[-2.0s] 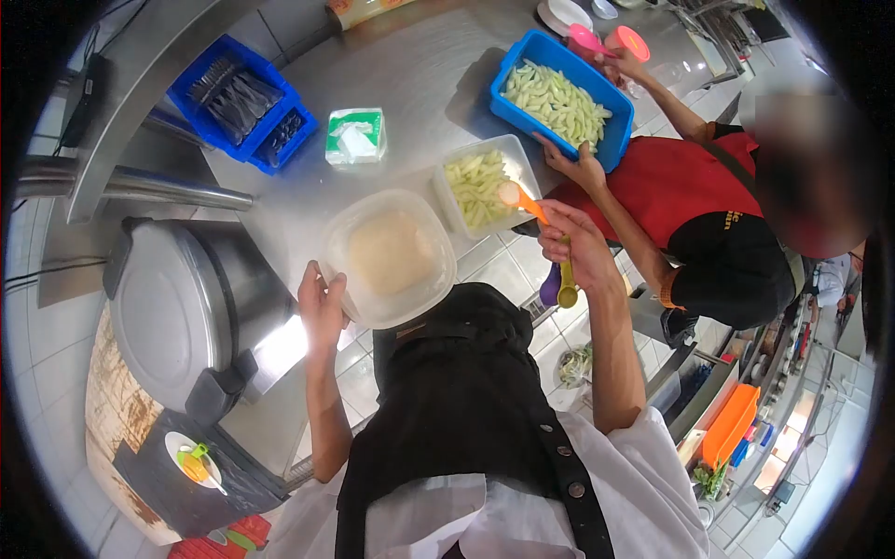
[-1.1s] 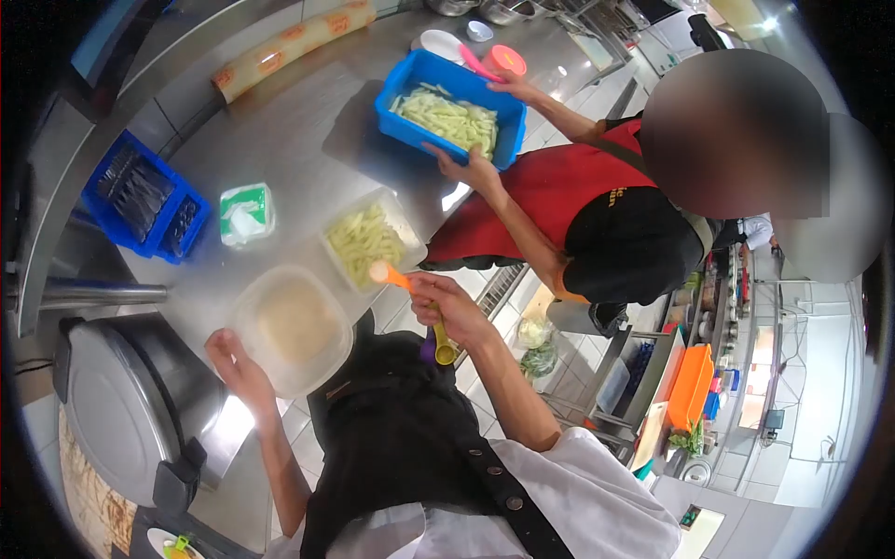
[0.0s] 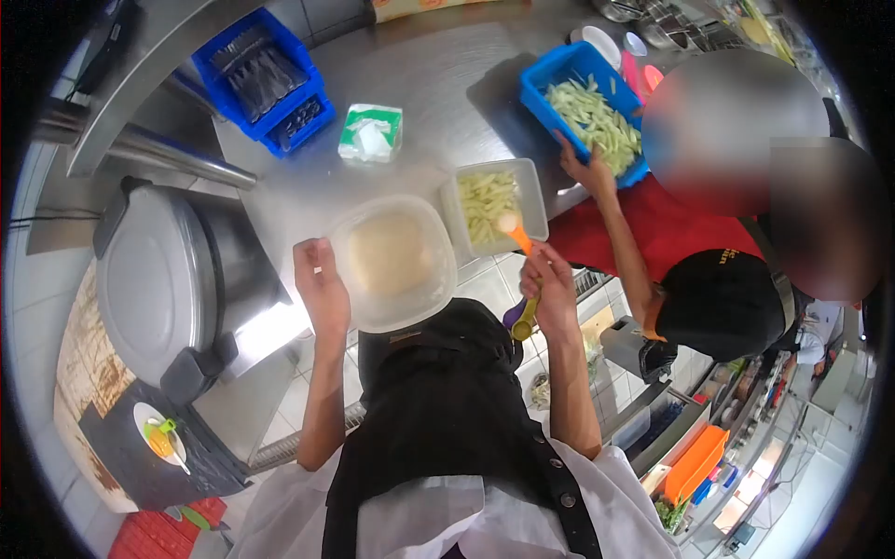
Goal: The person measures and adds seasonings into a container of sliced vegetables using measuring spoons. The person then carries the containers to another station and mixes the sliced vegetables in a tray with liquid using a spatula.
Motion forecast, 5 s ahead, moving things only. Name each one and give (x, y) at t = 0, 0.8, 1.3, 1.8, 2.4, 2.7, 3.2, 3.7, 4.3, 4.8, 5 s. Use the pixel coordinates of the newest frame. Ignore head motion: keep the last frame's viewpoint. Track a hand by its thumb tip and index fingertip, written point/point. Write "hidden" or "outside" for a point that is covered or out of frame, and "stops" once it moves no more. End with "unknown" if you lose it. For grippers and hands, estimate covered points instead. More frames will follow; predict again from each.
translucent seasoning tub: (392, 261) (413, 260) (410, 244) (402, 234) (436, 238) (418, 243) (408, 236) (427, 242) (405, 246) (395, 238) (411, 248)
set of colored measuring spoons: (526, 273) (454, 291) (414, 290) (505, 252) (441, 272) (410, 281) (520, 252) (485, 270) (440, 292) (538, 215) (425, 231)
left hand: (322, 242)/(325, 247) (367, 256)/(355, 280) (374, 216)/(356, 243) (359, 210)/(342, 235) (396, 220)/(375, 244) (379, 222)/(360, 245) (363, 210)/(348, 236) (388, 225)/(369, 249) (367, 222)/(353, 244) (349, 217)/(335, 242) (372, 221)/(353, 248)
right hand: (534, 250)/(526, 241) (386, 299)/(391, 299) (424, 288)/(415, 288) (497, 239)/(480, 237) (390, 275)/(387, 272) (412, 282)/(403, 282) (506, 244)/(487, 240) (394, 268)/(386, 263) (421, 281)/(410, 280) (537, 239)/(526, 215) (461, 250)/(442, 229)

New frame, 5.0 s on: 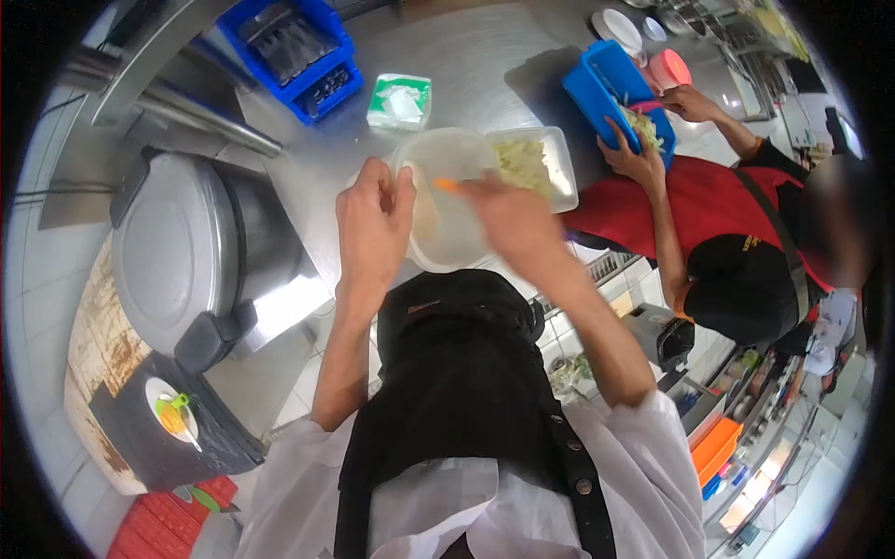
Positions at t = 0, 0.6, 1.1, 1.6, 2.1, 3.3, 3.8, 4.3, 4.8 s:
translucent seasoning tub: (447, 200) (435, 206) (443, 202) (456, 199) (440, 198) (439, 198) (442, 204) (426, 198) (434, 204)
set of colored measuring spoons: (459, 189) (469, 245) (559, 183) (530, 205) (496, 231) (485, 230) (442, 203) (434, 245) (562, 174)
left hand: (409, 172)/(388, 199) (396, 178)/(379, 204) (398, 176)/(383, 201) (417, 182)/(398, 203) (399, 174)/(382, 196) (399, 173)/(384, 193) (404, 178)/(387, 204) (384, 176)/(370, 199) (389, 180)/(374, 204)
right hand: (494, 208)/(475, 188) (448, 242)/(433, 243) (573, 195)/(556, 180) (426, 242)/(415, 236) (488, 220)/(467, 219) (469, 221)/(446, 219) (473, 215)/(453, 201) (431, 245)/(415, 242) (572, 191)/(552, 170)

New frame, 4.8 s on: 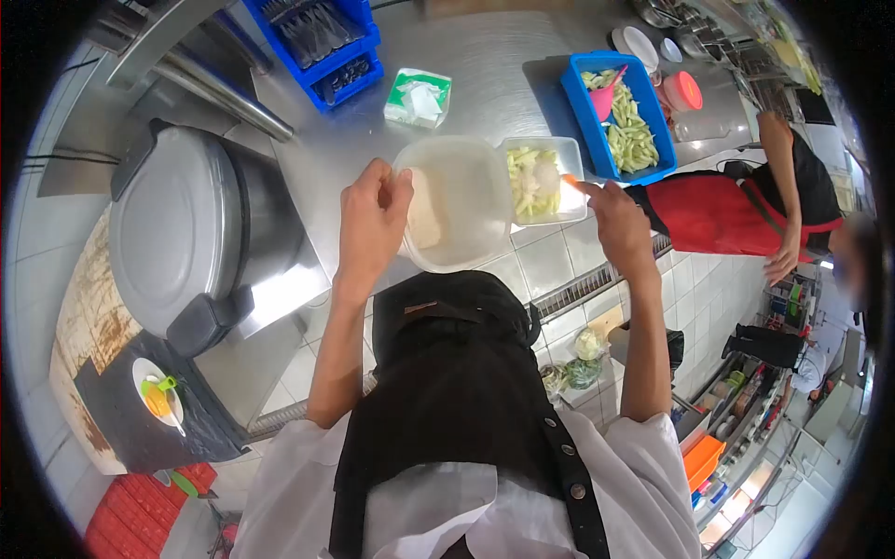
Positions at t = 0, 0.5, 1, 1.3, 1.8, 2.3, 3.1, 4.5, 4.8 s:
set of colored measuring spoons: (576, 184) (548, 208) (514, 235) (576, 180) (545, 205) (507, 236) hidden hidden (491, 242)
right hand: (585, 202)/(567, 180) (433, 244)/(418, 243) (505, 226)/(482, 221) (598, 209)/(574, 182) (428, 241)/(421, 242) (500, 220)/(480, 223) (424, 247)/(423, 246) (426, 242)/(425, 242) (469, 236)/(453, 240)

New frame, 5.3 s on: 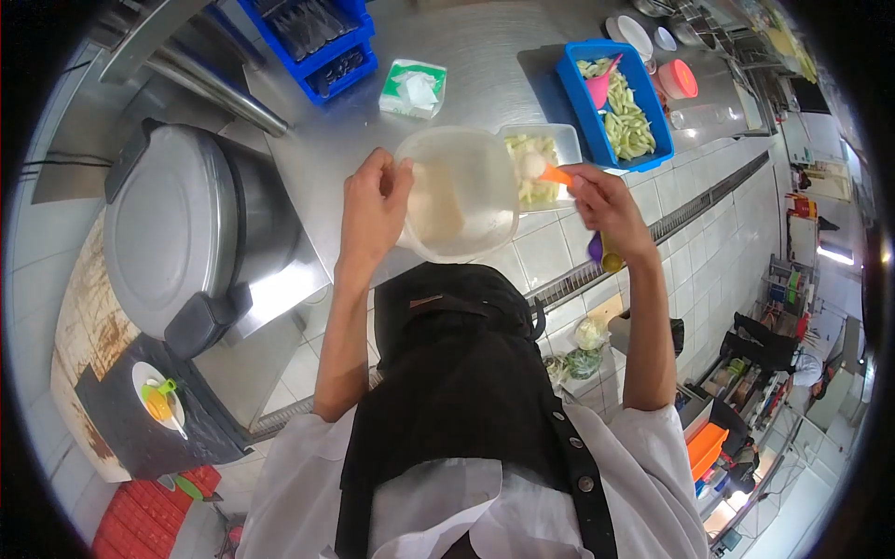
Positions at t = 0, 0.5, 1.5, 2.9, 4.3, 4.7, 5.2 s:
translucent seasoning tub: (456, 194) (447, 203) (438, 244) (665, 450) (667, 441) (700, 408) (743, 354)
set of colored measuring spoons: (579, 198) (569, 194) (614, 232) (653, 479) stops
teal lid with yellow label: hidden hidden (665, 517) (646, 529) (713, 470) (743, 433) (771, 377)
left hand: (409, 164)/(392, 183) (386, 181)/(373, 208) (373, 232)/(363, 221) (676, 436)/(675, 434) (677, 417)/(673, 418) (713, 382)/(706, 379) (751, 330)/(745, 329)
right hand: (567, 191)/(551, 182) (568, 222)/(568, 206) (584, 249)/(594, 227) (605, 506)/(610, 511) (671, 436)/(672, 430) (705, 407)/(704, 404) (746, 357)/(743, 359)

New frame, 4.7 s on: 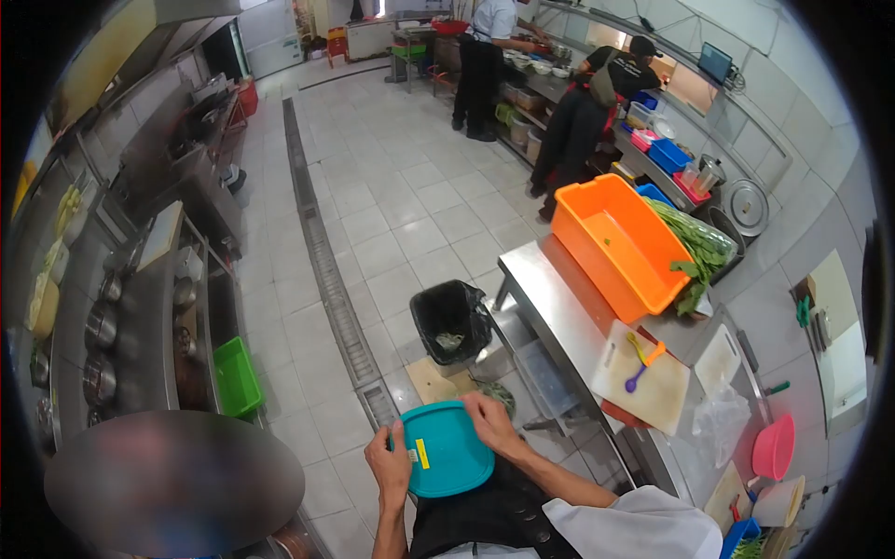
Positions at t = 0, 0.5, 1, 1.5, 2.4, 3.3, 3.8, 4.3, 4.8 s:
translucent seasoning tub: (446, 454) (360, 302) (381, 194) (454, 152) (584, 174) (573, 174) stops
teal lid with yellow label: (446, 449) (358, 230) (377, 133) (468, 113) (595, 160) (585, 173) (579, 168) stops
left hand: (396, 423)/(392, 443) (322, 284)/(320, 308) (371, 180)/(365, 187) (449, 136)/(443, 139) (578, 168)/(574, 166) (563, 175)/(568, 183) (561, 175)/(566, 183) (564, 170)/(571, 177) (573, 181)/(570, 187)
right hand: (460, 406)/(460, 399) (383, 261)/(390, 260) (418, 194)/(424, 200) (484, 181)/(479, 186) (584, 186)/(584, 193) (587, 186)/(584, 192) (580, 180)/(578, 183) (574, 178)/(576, 179) (551, 201)/(553, 210)

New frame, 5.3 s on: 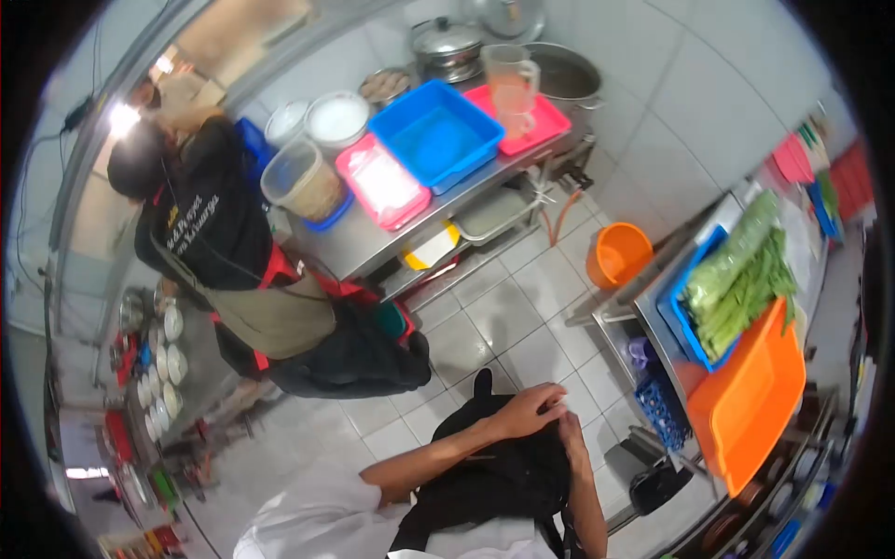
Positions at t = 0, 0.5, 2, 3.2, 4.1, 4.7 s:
left hand: (562, 409)/(565, 398) (671, 509)/(666, 521) unknown
right hand: (560, 408)/(551, 412) (636, 520)/(650, 512) outside unknown

